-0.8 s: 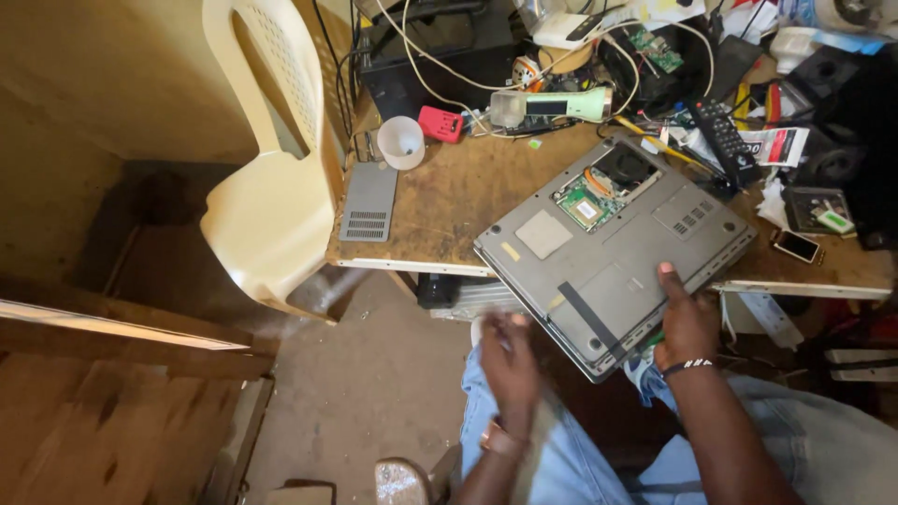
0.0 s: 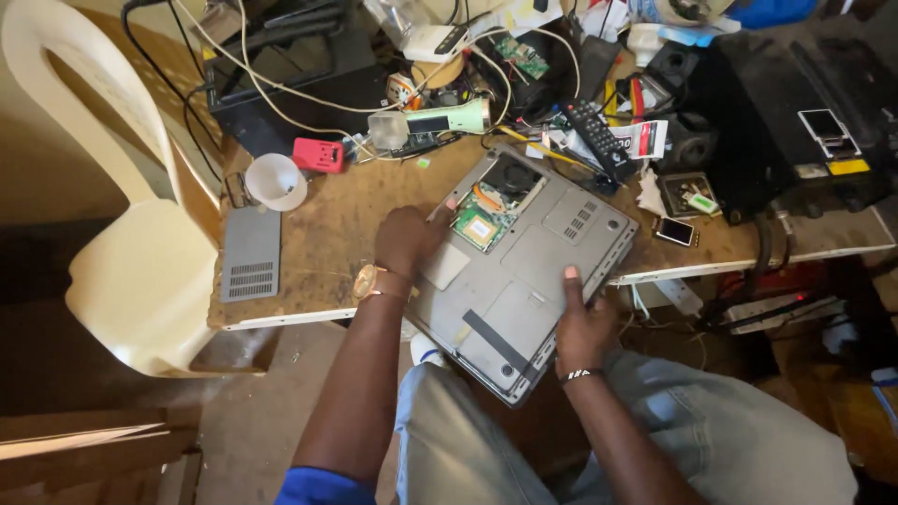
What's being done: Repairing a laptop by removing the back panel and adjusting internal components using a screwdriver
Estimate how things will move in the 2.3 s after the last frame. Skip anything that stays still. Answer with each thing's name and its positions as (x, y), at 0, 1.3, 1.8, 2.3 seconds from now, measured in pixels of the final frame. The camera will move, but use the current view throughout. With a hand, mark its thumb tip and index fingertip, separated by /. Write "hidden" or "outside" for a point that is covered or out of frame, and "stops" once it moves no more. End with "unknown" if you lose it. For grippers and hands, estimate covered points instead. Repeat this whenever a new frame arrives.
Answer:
gray laptop: (522, 269) (389, 225) (383, 216) (375, 244)
black-handled screwdriver: (410, 149) (410, 149) (388, 158) (428, 128)
left hand: (461, 206)/(433, 226) (501, 328)/(490, 316) (488, 330)/(484, 329) (527, 410)/(536, 402)
right hand: (572, 269)/(572, 278) (382, 215)/(414, 192) (397, 196)/(389, 167) (366, 164)/(380, 165)

